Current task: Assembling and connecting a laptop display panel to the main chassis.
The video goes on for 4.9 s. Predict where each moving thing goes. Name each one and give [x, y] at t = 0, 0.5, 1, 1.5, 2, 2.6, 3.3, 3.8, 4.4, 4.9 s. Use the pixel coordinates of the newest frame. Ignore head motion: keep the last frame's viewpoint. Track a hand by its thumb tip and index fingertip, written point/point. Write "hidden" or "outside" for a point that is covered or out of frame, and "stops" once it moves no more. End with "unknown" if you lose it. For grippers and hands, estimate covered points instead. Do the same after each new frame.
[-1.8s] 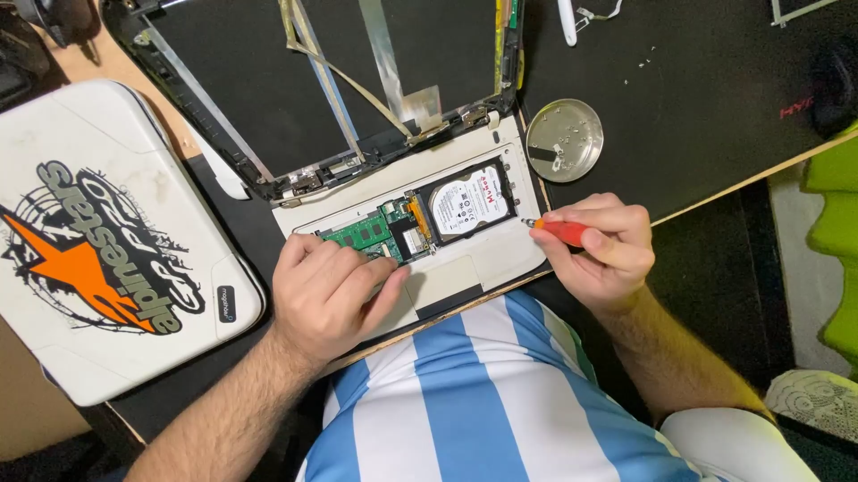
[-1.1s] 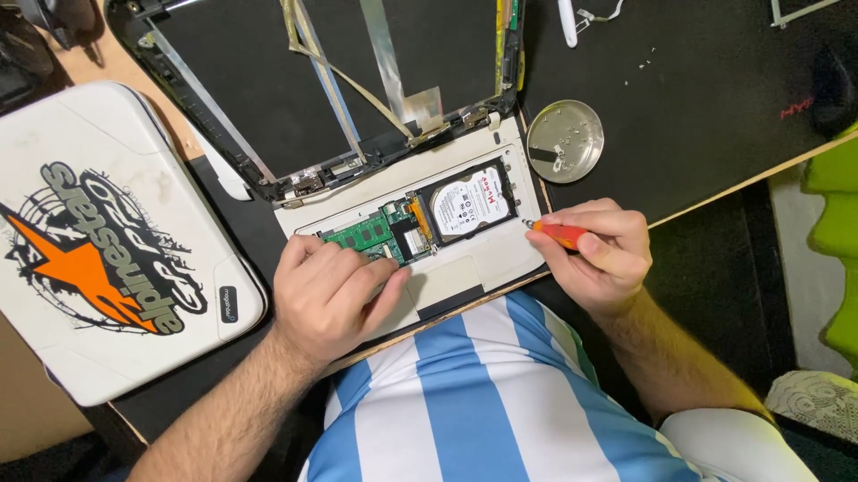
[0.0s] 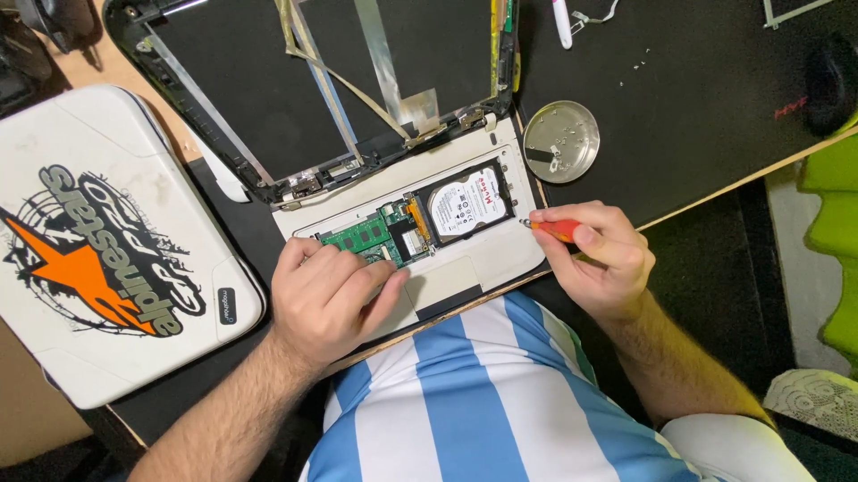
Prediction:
red and orange screwdriver: [559, 229] [560, 232] [556, 227] [632, 169] [622, 166] [657, 155] [461, 215] [458, 224] [454, 237] [448, 252]
right hand: [531, 226]/[568, 229] [535, 225]/[564, 234] [522, 230]/[572, 222] [608, 168]/[671, 162] [600, 167]/[655, 156] [639, 158]/[717, 129] [455, 231]/[499, 174] [444, 244]/[494, 196] [432, 258]/[491, 215] [422, 268]/[483, 243]

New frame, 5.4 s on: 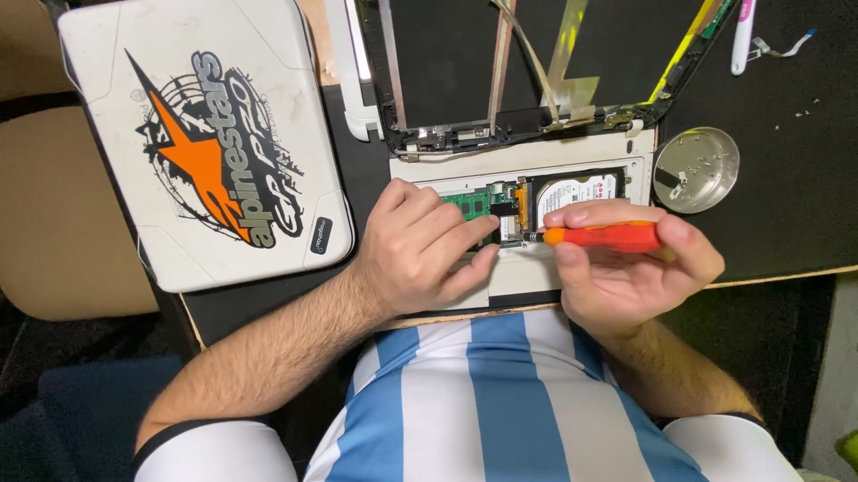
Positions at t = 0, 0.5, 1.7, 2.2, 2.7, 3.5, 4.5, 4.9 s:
red and orange screwdriver: [598, 237] [506, 261] [474, 266] [465, 272] stops
left hand: [497, 241]/[489, 224] [428, 276]/[420, 272] [431, 276]/[425, 270] stops
right hand: [564, 250]/[672, 228] [482, 264]/[540, 265] [461, 269]/[483, 274] [459, 274]/[459, 283] [461, 276]/[456, 297] [460, 274]/[470, 290] [456, 275]/[473, 294] [455, 278]/[476, 296]

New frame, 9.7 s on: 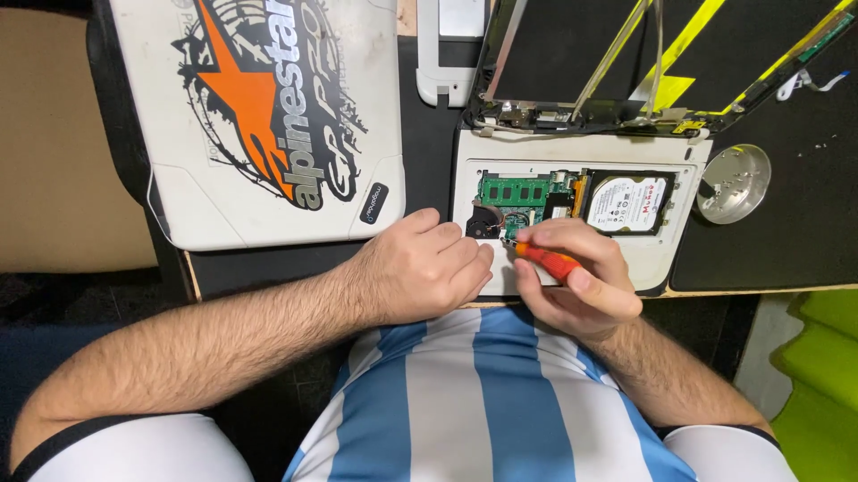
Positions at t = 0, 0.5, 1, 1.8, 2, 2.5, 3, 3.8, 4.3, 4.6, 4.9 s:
red and orange screwdriver: [547, 261] [557, 261] [586, 267] [569, 274] [567, 277] [582, 237] [531, 213] [529, 215] [531, 211] [528, 209] [518, 214]
left hand: [490, 265]/[481, 255] [489, 264]/[480, 255] [508, 269]/[487, 240] [497, 256]/[486, 253] [498, 258]/[487, 253] [505, 275]/[474, 252] [499, 257]/[471, 215] stops
right hand: [519, 257]/[558, 274] [533, 259]/[588, 268] [558, 273]/[645, 281] [538, 272]/[624, 285] [534, 277]/[615, 287] [554, 239]/[644, 255] [509, 213]/[575, 219] [505, 216]/[573, 224] [509, 212]/[573, 221] [506, 211]/[569, 218] [503, 219]/[550, 221]

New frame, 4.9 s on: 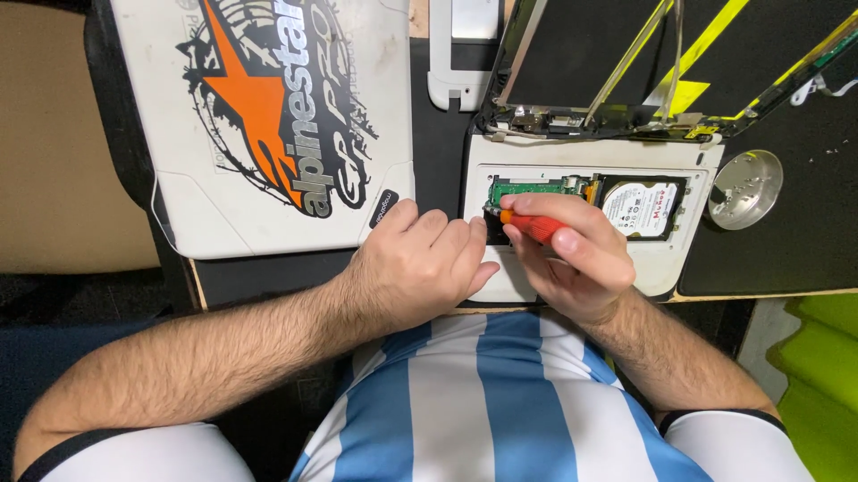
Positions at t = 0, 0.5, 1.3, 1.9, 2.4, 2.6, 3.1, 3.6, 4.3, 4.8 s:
right hand: [513, 227]/[566, 233] [510, 224]/[548, 226] [505, 225]/[533, 225] [508, 223]/[547, 221] [509, 227]/[544, 233] [503, 228]/[534, 231] [510, 225]/[545, 237] [504, 230]/[536, 238] [507, 230]/[539, 235] [511, 221]/[550, 223]

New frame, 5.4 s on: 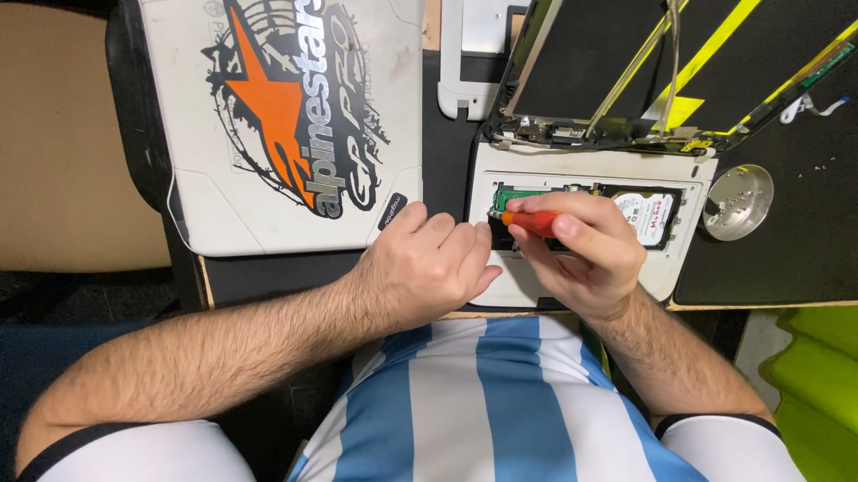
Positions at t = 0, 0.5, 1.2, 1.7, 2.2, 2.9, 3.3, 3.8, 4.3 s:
red and orange screwdriver: [531, 221] [536, 226] [535, 227] [531, 219] [539, 218] [526, 222] [542, 223] [537, 229] [552, 209]
right hand: [514, 225]/[553, 220] [519, 229]/[557, 229] [516, 228]/[554, 229] [510, 226]/[549, 218] [514, 219]/[566, 218] [519, 229]/[540, 229] [552, 259]/[576, 203] [530, 247]/[538, 215] [564, 221]/[559, 194]

